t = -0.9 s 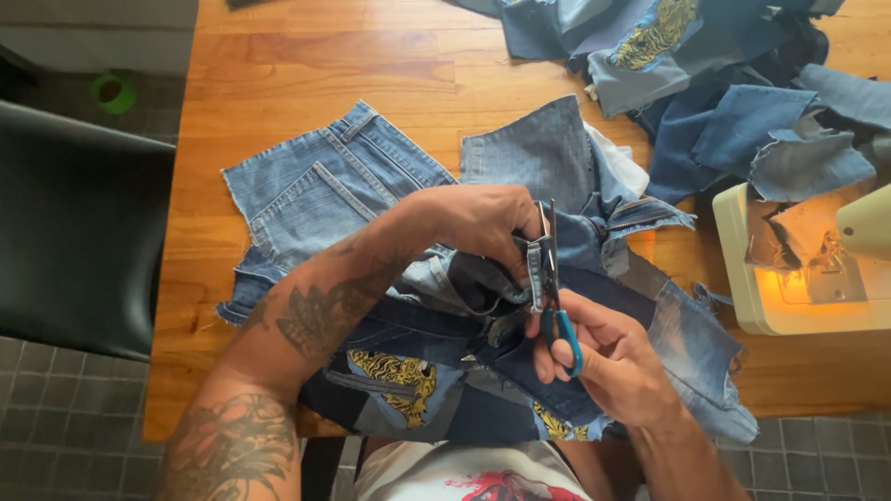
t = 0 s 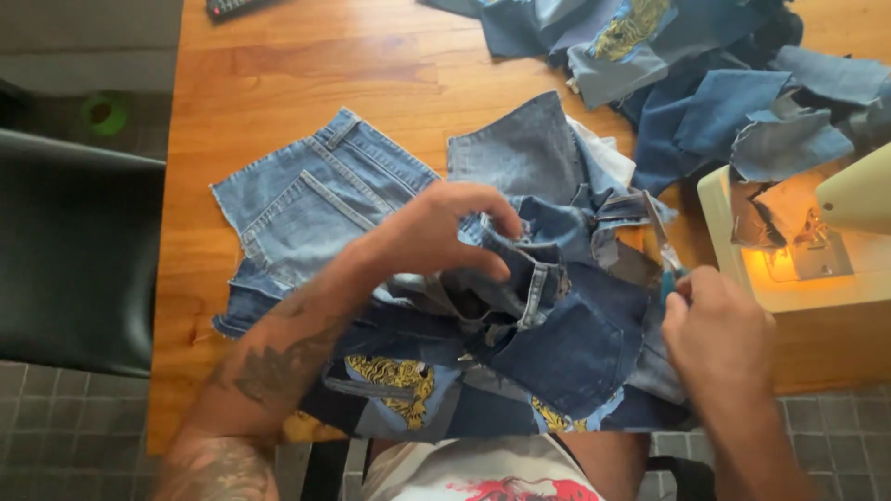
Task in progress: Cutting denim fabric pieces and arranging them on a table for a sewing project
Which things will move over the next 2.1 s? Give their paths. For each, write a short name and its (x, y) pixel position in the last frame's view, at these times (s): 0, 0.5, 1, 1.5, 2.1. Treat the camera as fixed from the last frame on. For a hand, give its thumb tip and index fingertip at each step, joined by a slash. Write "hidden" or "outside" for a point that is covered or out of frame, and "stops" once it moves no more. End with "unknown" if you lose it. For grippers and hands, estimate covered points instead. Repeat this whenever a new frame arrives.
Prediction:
teal-handled scissors: (665, 257) (662, 254) (658, 250) (653, 245) (653, 245)
denim piece with white pocket lining: (574, 278) (575, 292) (687, 193) outside outside
light blue cut-off jeans with back pockets: (390, 216) (390, 226) (396, 206) (353, 215) (349, 209)
left hand: (508, 276)/(515, 234) (494, 250)/(500, 244) (391, 139)/(392, 130) (387, 186)/(384, 179) (448, 111)/(439, 104)
right hand: (674, 300)/(685, 298) (595, 268)/(587, 227) (697, 113)/(711, 135) (597, 47)/outside (469, 157)/(431, 44)

